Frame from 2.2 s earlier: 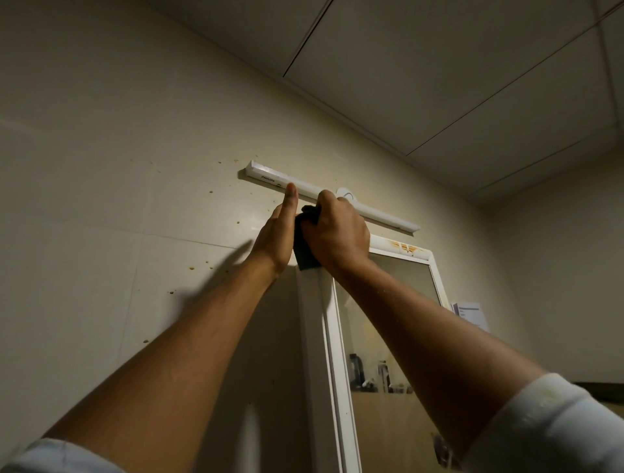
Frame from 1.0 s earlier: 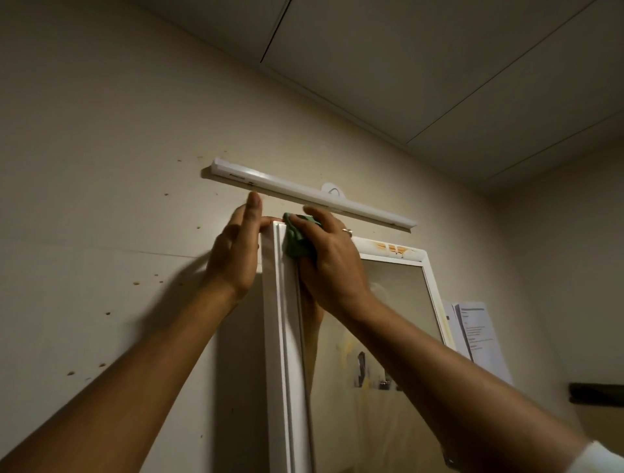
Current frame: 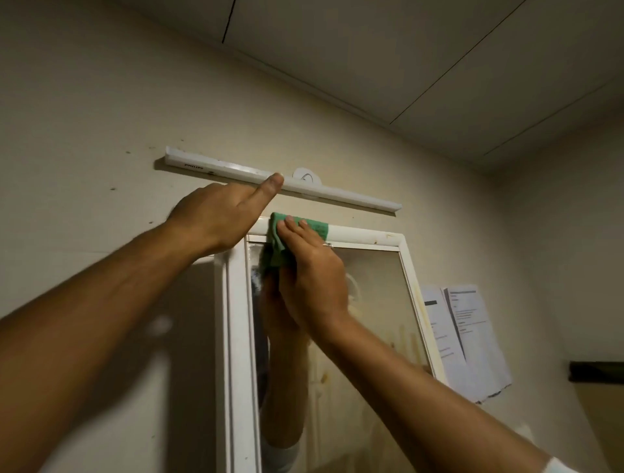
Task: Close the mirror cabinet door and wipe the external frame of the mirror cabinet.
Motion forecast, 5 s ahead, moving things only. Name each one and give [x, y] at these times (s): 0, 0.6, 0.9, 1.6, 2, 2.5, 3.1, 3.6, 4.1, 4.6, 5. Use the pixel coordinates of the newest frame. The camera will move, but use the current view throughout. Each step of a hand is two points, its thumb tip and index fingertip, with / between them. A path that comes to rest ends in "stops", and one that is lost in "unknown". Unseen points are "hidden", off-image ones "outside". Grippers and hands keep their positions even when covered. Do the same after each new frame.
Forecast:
green scouring pad: [293, 235] [332, 255] [397, 259] [390, 245] [399, 250] [398, 252] [409, 275] [414, 301] [412, 274] [407, 269] [445, 330]
left hand: [278, 174]/[267, 198] [360, 199]/[330, 205] [353, 191]/[329, 205] [389, 216]/[366, 220] [395, 225]/[368, 231] [385, 248]/[369, 231] [388, 249]/[371, 228] [389, 258]/[374, 226] [411, 290]/[404, 267] [405, 286]/[403, 268] [398, 289]/[401, 264]
right hand: [286, 256]/[284, 218] [326, 283]/[323, 248] [391, 259]/[382, 240] [388, 265]/[382, 234] [396, 258]/[399, 235] [400, 276]/[401, 245] [407, 267]/[404, 263] [416, 298]/[417, 287] [414, 265]/[412, 258] [410, 254]/[406, 257] [444, 325]/[434, 308]

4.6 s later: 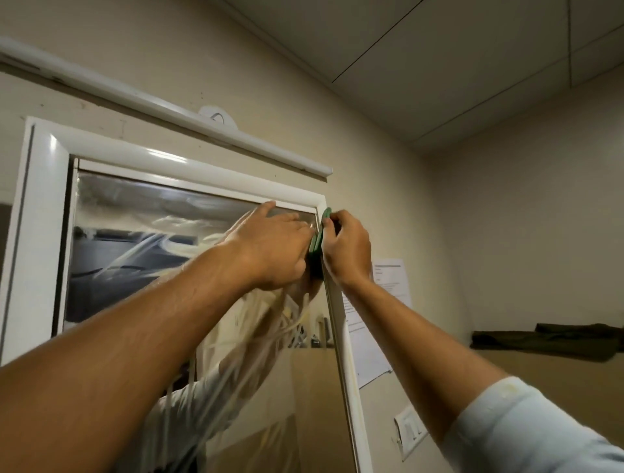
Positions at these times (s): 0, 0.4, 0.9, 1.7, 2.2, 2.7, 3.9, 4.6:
green scouring pad: [323, 234] [353, 300] [350, 393] [375, 386] [348, 350] [377, 446] [379, 454] outside
left hand: [312, 250]/[316, 232] [304, 254]/[314, 227] [316, 282]/[320, 262] [334, 330]/[336, 307] [328, 329]/[337, 296] [349, 349]/[341, 314] [353, 434]/[352, 391] [345, 451]/[354, 406]
right hand: [327, 217]/[323, 221] [353, 296]/[345, 277] [352, 395]/[343, 374] [371, 362]/[366, 345] [352, 342]/[351, 338] [366, 401]/[366, 396] [380, 450]/[374, 437] outside

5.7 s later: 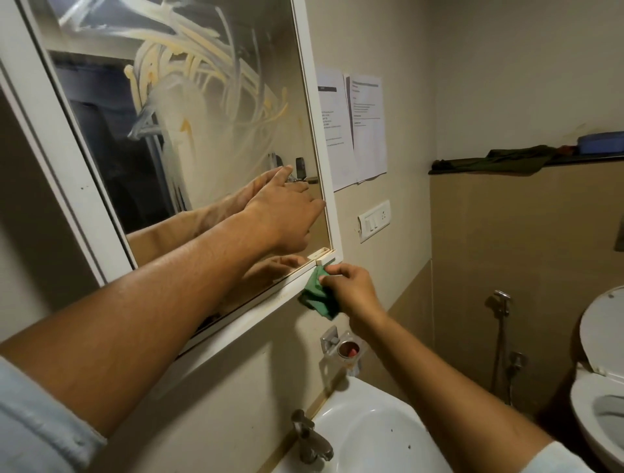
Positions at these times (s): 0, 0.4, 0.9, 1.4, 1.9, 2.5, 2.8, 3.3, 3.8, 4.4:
green scouring pad: [319, 293] [320, 276] [326, 280] [319, 283] [321, 280] [270, 334] [290, 298] [309, 287] [253, 298] [279, 295]
left hand: [310, 230]/[319, 205] [310, 234]/[316, 209] [295, 240]/[311, 215] [234, 268]/[256, 233] [212, 275]/[224, 244] [214, 271]/[219, 243] [212, 258]/[212, 226] [207, 253]/[204, 224] stops
right hand: [333, 275]/[331, 273] [329, 268]/[325, 255] [331, 270]/[334, 268] [321, 271]/[325, 276] [326, 271]/[328, 269] [274, 311]/[272, 301] [290, 298]/[284, 289] [307, 288]/[302, 275] [270, 305]/[261, 289] [284, 288]/[284, 278]

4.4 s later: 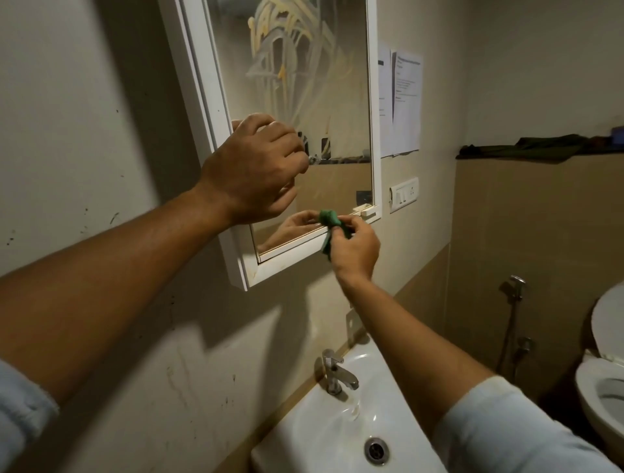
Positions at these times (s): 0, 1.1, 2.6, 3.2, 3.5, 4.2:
green scouring pad: [333, 231] [320, 260] [250, 265] [239, 270] [253, 285] [253, 294]
left hand: [295, 176]/[290, 159] [264, 183]/[277, 157] [202, 177]/[205, 149] [209, 178]/[207, 150] stops
right hand: [339, 225]/[339, 217] [325, 243]/[327, 235] [245, 265]/[251, 258] [239, 278]/[244, 268] [254, 295]/[248, 282] [257, 287]/[256, 276]

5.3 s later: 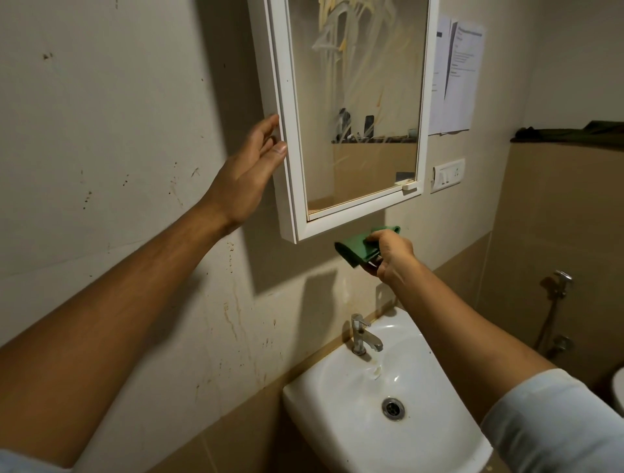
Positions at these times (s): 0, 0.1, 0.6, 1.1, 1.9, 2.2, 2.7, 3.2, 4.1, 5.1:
green scouring pad: [361, 249] [356, 237] [340, 231] [328, 230] [297, 231] [321, 255] [308, 249] [299, 249] [300, 201] [334, 237]
left hand: [281, 142]/[276, 114] [281, 142]/[276, 114] [279, 135]/[276, 110] [273, 140]/[273, 121] [273, 145]/[271, 125] [282, 145]/[276, 129] [281, 146]/[276, 129] [278, 148]/[275, 128] [268, 142]/[269, 124] [281, 146]/[279, 135]
right hand: [365, 240]/[374, 239] [361, 232]/[372, 230] [347, 224]/[353, 222] [330, 217]/[335, 203] [306, 248]/[301, 231] [333, 264]/[321, 251] [314, 244]/[323, 240] [305, 244]/[309, 243] [307, 225]/[299, 208] [337, 224]/[330, 209]

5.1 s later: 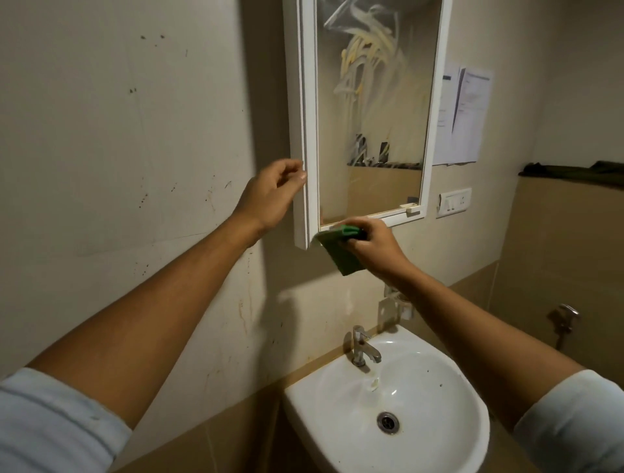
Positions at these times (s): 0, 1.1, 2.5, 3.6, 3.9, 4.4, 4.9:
green scouring pad: [341, 247] [385, 68] outside outside [356, 6] [413, 42] outside
left hand: [303, 168]/[302, 158] [370, 57]/[370, 54] outside outside outside outside outside
right hand: [345, 236]/[340, 223] [403, 50]/[392, 53] outside outside [345, 24]/outside [407, 23]/[427, 12] outside

